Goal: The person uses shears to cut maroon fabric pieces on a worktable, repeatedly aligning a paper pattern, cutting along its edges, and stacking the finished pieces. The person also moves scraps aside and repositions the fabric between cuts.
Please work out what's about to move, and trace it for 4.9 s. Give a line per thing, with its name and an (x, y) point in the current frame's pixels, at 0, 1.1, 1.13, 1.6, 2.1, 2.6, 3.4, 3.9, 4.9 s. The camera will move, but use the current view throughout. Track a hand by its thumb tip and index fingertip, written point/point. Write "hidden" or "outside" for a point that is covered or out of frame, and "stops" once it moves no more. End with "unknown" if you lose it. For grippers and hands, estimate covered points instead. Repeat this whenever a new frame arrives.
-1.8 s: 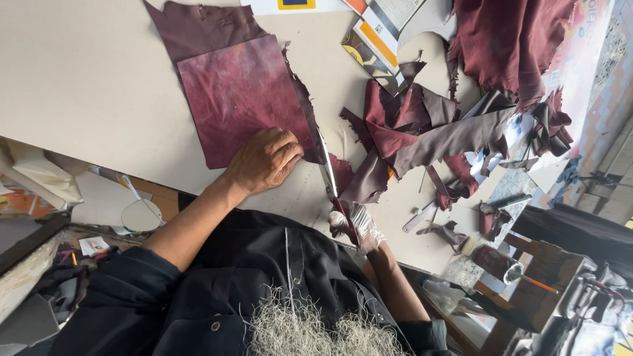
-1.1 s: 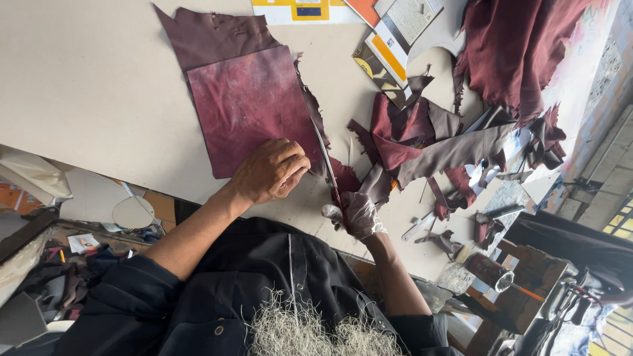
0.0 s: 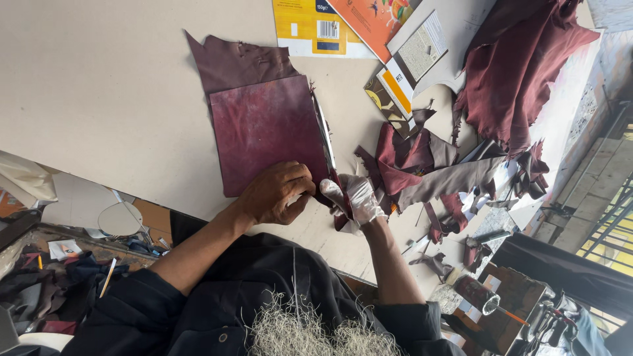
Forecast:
red-handled shears: (331, 168) (383, 99) (382, 99) (388, 98) (381, 96) (363, 94) (356, 92) (400, 194) (291, 264)
square maroon fabric piece: (269, 133) (298, 146) (298, 147) (302, 145) (306, 145) (305, 145) (306, 142) (303, 140) (326, 182)
pointed dark maroon offcut: (237, 62) (237, 62) (237, 62) (237, 62) (237, 62) (237, 62) (294, 75) (450, 103) (450, 103)
left hand: (306, 198)/(311, 194) (333, 171)/(329, 132) (334, 170)/(329, 132) (336, 167)/(333, 130) (339, 167)/(334, 130) (338, 167)/(336, 129) (339, 167)/(338, 128) (329, 149)/(326, 113) (313, 223)/(319, 223)
right hand: (321, 183)/(327, 195) (399, 118)/(399, 112) (403, 118)/(403, 111) (403, 117)/(408, 113) (400, 112)/(412, 101) (378, 122)/(378, 98) (372, 87)/(372, 91) (389, 200)/(389, 203) (282, 282)/(277, 288)

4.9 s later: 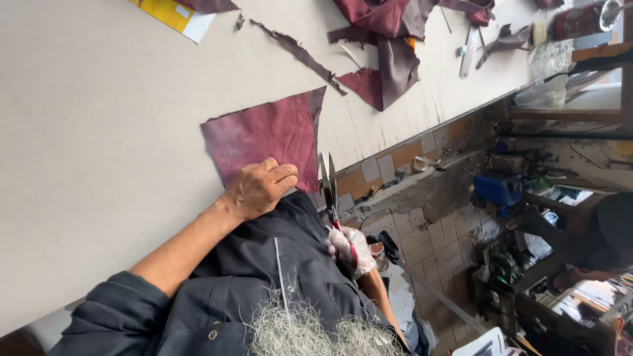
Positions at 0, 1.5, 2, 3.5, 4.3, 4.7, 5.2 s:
red-handled shears: (332, 210) (341, 155) (348, 155) (445, 167) stops
square maroon fabric piece: (265, 141) (288, 152) (96, 76) hidden hidden hidden hidden
small dark triangular offcut: (316, 103) (308, 183) (308, 183) (308, 183) (308, 183) (319, 202) hidden
wide ragged dark maroon fabric piece: (435, 10) (435, 10) (435, 10) outside (252, 175) (268, 178) (194, 181)
left hand: (288, 184)/(293, 180) (279, 138)/(261, 98) (44, 12)/outside (175, 290)/(160, 298) (224, 167)/(197, 156) (283, 135)/(261, 136) outside
right hand: (331, 232)/(331, 238) (348, 149)/(360, 155) (346, 148)/(367, 154) (395, 45)/(386, 37) (335, 153)/(334, 142) (309, 187)/(314, 142) (285, 209)/(281, 198)

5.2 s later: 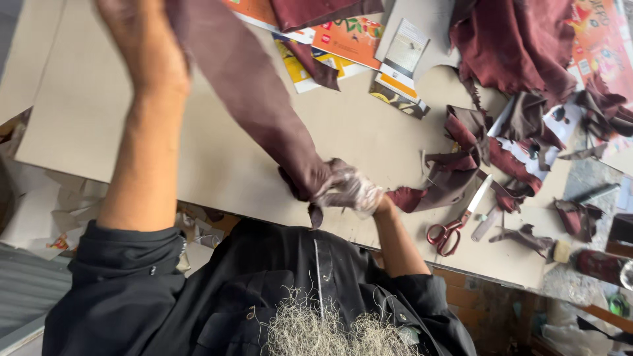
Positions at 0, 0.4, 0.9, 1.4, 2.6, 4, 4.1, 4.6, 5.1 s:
wide ragged dark maroon fabric piece: (282, 133) (251, 155) (313, 164) (362, 149) (350, 162) stops
long dark maroon fabric strip: (220, 49) (189, 126) (201, 138) (237, 123) (228, 133) stops
printed L-shaped cardboard pattern: (400, 71) (400, 71) (400, 71) (400, 71) (408, 68) (322, 118) (315, 90) (324, 144) (326, 142)
left hand: outside (149, 129)/(132, 120) (291, 117)/(283, 112) (317, 114)/(310, 100) (190, 176)/(175, 161) (304, 137)/(312, 92) (316, 113)/(315, 88) (280, 150)/(274, 135) (292, 152)/(293, 130)
right hand: (319, 202)/(319, 194) (313, 179)/(318, 154) (365, 178)/(364, 182) (379, 186)/(395, 182) (417, 109)/(421, 82) (355, 143)/(355, 133) (377, 139)/(381, 120) (355, 171)/(361, 161) (357, 175)/(362, 168)

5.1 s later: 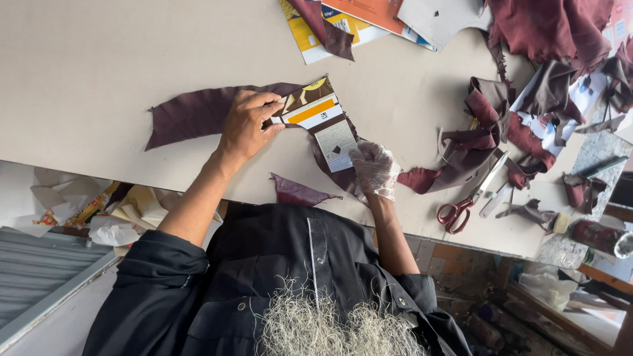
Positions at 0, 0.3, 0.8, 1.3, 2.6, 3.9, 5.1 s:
red-handled shears: (472, 201) (472, 201) (472, 201) (472, 201) (472, 201) (471, 202) (305, 161)
wide ragged dark maroon fabric piece: (341, 176) (341, 176) (341, 176) (382, 167) (357, 173) (357, 173) (347, 147)
long dark maroon fabric strip: (198, 113) (198, 113) (198, 113) (222, 98) (239, 104) (239, 104) (205, 111)
printed L-shaped cardboard pattern: (319, 119) (322, 117) (323, 109) (329, 109) (328, 117) (311, 120) (325, 2)
left hand: (282, 128)/(283, 103) (281, 124)/(282, 107) (289, 121)/(287, 114) (336, 66)/(341, 73) (224, 98)/(227, 90) (272, 128)/(269, 98) (289, 133)/(285, 119)
right hand: (351, 153)/(357, 146) (352, 153)/(359, 145) (318, 139)/(317, 129) (317, 132)/(320, 114) (365, 152)/(374, 134) (450, 214)/(455, 212) (327, 180)/(323, 195)

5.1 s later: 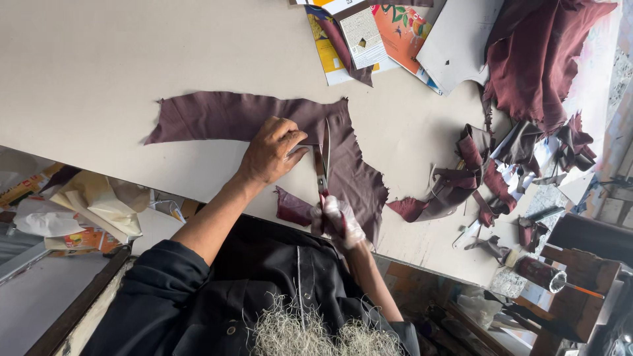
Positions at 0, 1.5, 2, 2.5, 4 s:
red-handled shears: (322, 183) (366, 262) (342, 292) (401, 263) (452, 198)
wide ragged dark maroon fabric piece: (351, 173) (345, 192) (358, 185) (355, 192) (415, 220)
printed L-shaped cardboard pattern: (351, 18) (351, 18) (351, 18) (351, 18) (372, 49)
right hand: (330, 202)/(323, 215) (347, 270)/(344, 272) (327, 306)/(325, 309) (381, 281)/(382, 283) (377, 98)/(409, 84)

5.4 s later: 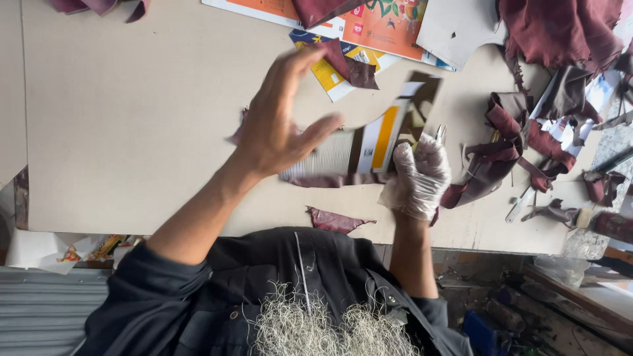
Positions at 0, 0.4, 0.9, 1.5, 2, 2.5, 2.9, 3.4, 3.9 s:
red-handled shears: (440, 135) (440, 135) (440, 135) (440, 135) (411, 175) (510, 223) (556, 252) stops
small dark triangular offcut: (395, 188) (395, 188) (395, 188) (395, 188) (395, 188) (378, 192) (289, 232) hidden hidden
wide ragged dark maroon fabric piece: (326, 180) (326, 180) (326, 180) (200, 31) hidden hidden hidden hidden hidden
printed L-shaped cardboard pattern: (371, 143) (305, 153) (403, 118) (390, 113) stops
twisted maroon and gray fabric scrap: (492, 160) (492, 160) (492, 160) (492, 160) (492, 160) (492, 160) (510, 191) (376, 222) (353, 253)
left hand: (336, 129)/(322, 81) (260, 145)/(253, 141) (254, 130)/(228, 120) outside (318, 156)/(333, 144) (353, 225)/(361, 212) (260, 223)/(253, 222) (308, 216)/(287, 207) (221, 243)/(212, 237)
right hand: (391, 152)/(404, 145) (332, 165)/(338, 184) (420, 142)/(413, 156) (385, 184)/(403, 177) (396, 183)/(408, 174) (499, 218)/(512, 217) (456, 150)/(471, 136) (433, 222)/(433, 210) (399, 208)/(399, 205)

